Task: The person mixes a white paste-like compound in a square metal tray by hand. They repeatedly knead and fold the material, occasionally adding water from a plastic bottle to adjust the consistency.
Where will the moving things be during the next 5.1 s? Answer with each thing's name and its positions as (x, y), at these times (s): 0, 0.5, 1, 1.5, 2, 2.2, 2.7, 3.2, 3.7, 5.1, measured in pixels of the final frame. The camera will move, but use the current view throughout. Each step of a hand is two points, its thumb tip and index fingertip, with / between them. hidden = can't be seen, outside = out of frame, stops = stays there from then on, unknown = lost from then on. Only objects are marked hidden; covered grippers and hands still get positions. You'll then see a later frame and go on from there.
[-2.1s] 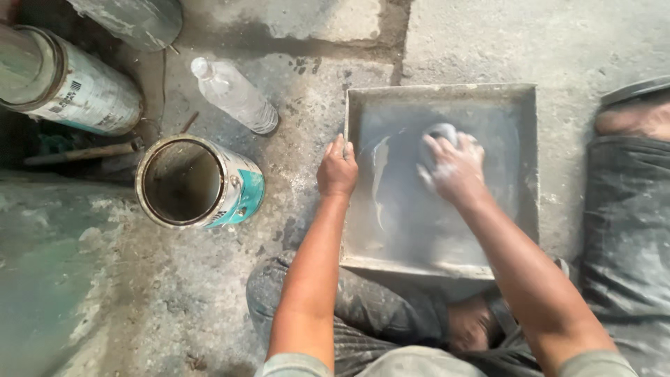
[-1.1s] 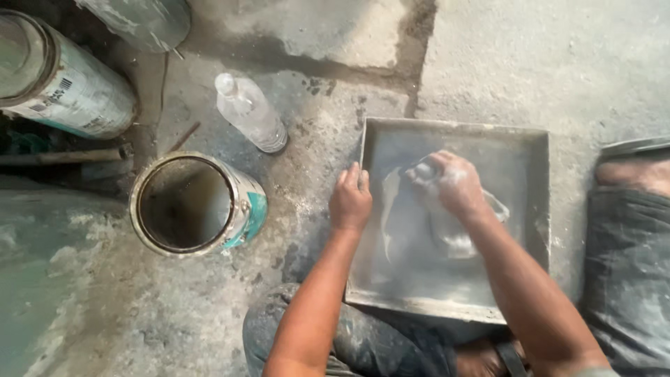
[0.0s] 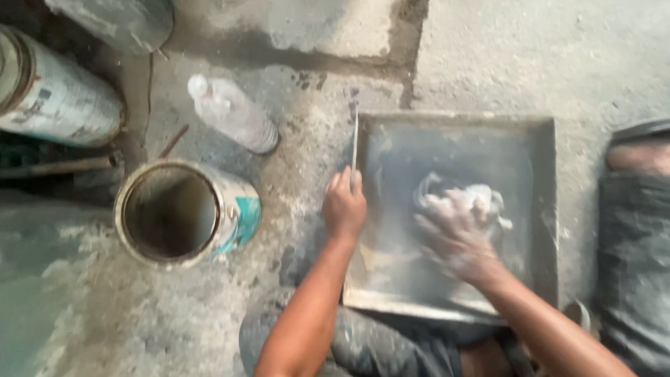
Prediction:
white-grey paste lump: (464, 206) (453, 206) (451, 202) (465, 184) (454, 192) (463, 193) (489, 194) (442, 241) (426, 214) (443, 183)
right hand: (429, 235)/(423, 208) (364, 207)/(367, 197) (457, 246)/(456, 217) (370, 176)/(374, 168) (451, 247)/(436, 235) (430, 237)/(417, 217) (459, 187)/(465, 165) (419, 262)/(411, 246) (380, 245)/(377, 230) (427, 203)/(452, 162)

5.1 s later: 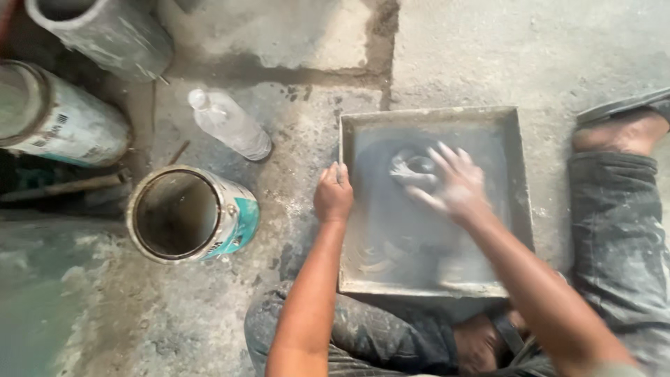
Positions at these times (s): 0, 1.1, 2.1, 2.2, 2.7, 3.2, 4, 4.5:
white-grey paste lump: (424, 173) (454, 192) (436, 200) (443, 198) (443, 198) (443, 198) (443, 198) (439, 189)
right hand: (412, 192)/(432, 155) (379, 165)/(389, 162) (420, 198)/(429, 172) (438, 197)/(445, 162) (387, 191)/(376, 167) (378, 253)/(352, 229) (447, 284)/(432, 280) (442, 219)/(425, 203)

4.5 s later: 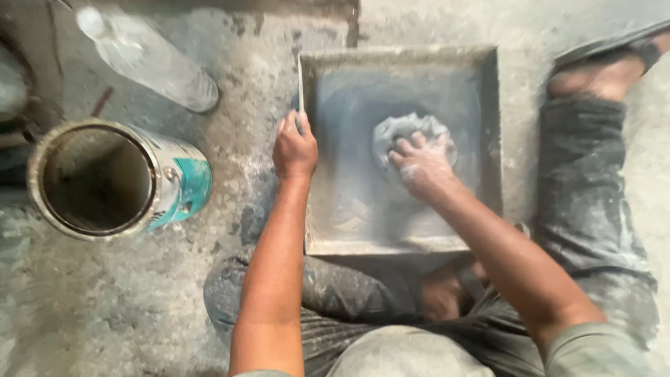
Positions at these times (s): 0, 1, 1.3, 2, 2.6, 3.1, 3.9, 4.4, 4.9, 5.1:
white-grey paste lump: (412, 143) (410, 150) (410, 158) (416, 149) (415, 167) stops
clear plastic water bottle: (152, 61) (152, 61) (152, 59) (306, 179) (396, 264) (362, 274) (358, 215) (369, 183) stops
small white bottle cap: (90, 21) (90, 21) (98, 24) (348, 189) hidden hidden (585, 240) (515, 223) (521, 226) (516, 226)
left hand: (304, 116)/(297, 114) (214, 78)/(131, 90) (199, 72)/(130, 77) (325, 197)/(278, 133) (383, 243)/(373, 189) (383, 256)/(364, 187) (339, 227)/(349, 165) (341, 193)/(359, 149) (338, 200)/(353, 156) (337, 205)/(350, 162)
right hand: (414, 175)/(396, 159) (398, 174)/(404, 145) (423, 163)/(419, 142) (394, 195)/(399, 165) (400, 198)/(434, 212) (378, 278)/(397, 222) (518, 204)/(531, 184) (462, 212)/(469, 195) (454, 214)/(458, 198) (450, 215)/(454, 199)

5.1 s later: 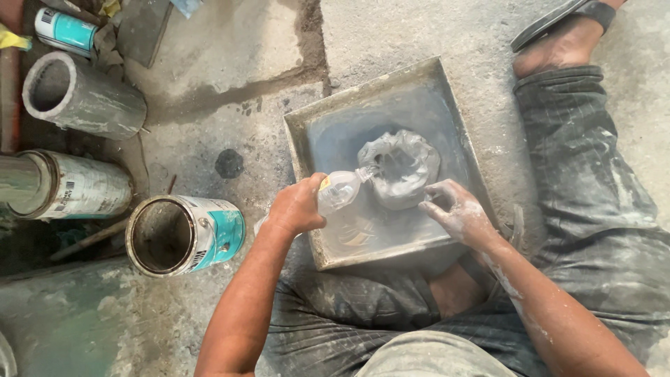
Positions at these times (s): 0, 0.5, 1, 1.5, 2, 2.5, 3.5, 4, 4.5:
clear plastic water bottle: (325, 195) (324, 197) (324, 199) (328, 199) (354, 193) (336, 196) (337, 194) (350, 197) (363, 201)
left hand: (320, 217)/(324, 180) (319, 219)/(323, 183) (318, 220)/(323, 183) (323, 221)/(326, 181) (350, 216)/(345, 168) (328, 216)/(331, 179) (339, 219)/(324, 168) unknown
right hand: (423, 206)/(427, 191) (420, 209)/(424, 195) (418, 211)/(422, 196) (425, 204)/(421, 186) (406, 166)/(388, 146) (442, 205)/(441, 184) (373, 185)/(354, 166) unknown

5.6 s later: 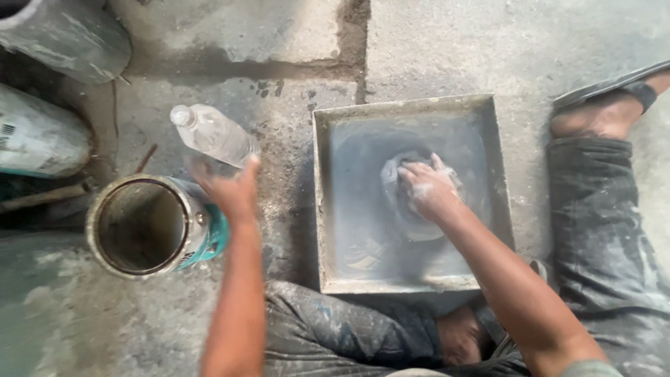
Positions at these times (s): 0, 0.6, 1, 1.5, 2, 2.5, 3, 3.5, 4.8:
white-grey paste lump: (416, 192) (422, 193) (419, 181) (421, 189) (414, 175) (415, 188) (418, 196) stops
left hand: (259, 162)/(194, 157) (346, 209)/(316, 187) (340, 205)/(313, 184) (342, 206)/(312, 186) (335, 201)/(309, 183) (335, 207)/(307, 189) (350, 194)/(325, 165) (344, 185)/(322, 162) (340, 181)/(318, 164)
right hand: (412, 190)/(401, 174) (433, 227)/(428, 203) (406, 178)/(407, 155) (421, 236)/(410, 222) (393, 179)/(389, 157) (408, 223)/(399, 211) (431, 154)/(428, 142) (358, 211)/(356, 190) (353, 231)/(347, 200)

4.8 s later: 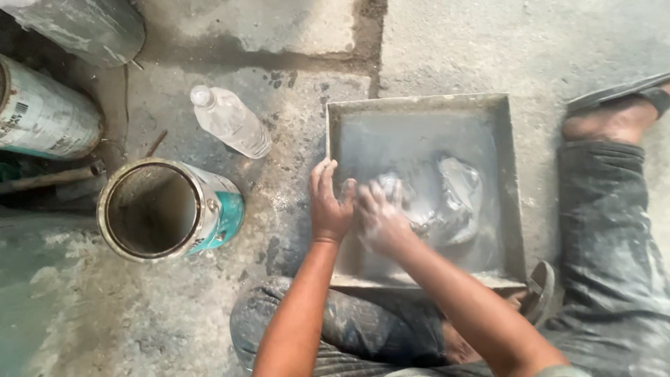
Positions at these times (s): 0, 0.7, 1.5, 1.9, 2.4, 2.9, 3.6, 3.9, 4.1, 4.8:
white-grey paste lump: (431, 201) (437, 186) (444, 180) (432, 187) (441, 185) (434, 208) (420, 184) (399, 167) (405, 196) (386, 179)
right hand: (362, 231)/(358, 200) (386, 186)/(390, 171) (393, 188)/(396, 160) (364, 204)/(367, 177) (409, 230)/(392, 210) (432, 168)/(444, 154) (384, 202)/(382, 175) (358, 171)/(350, 150) (391, 213)/(390, 186) (357, 173)/(365, 148)

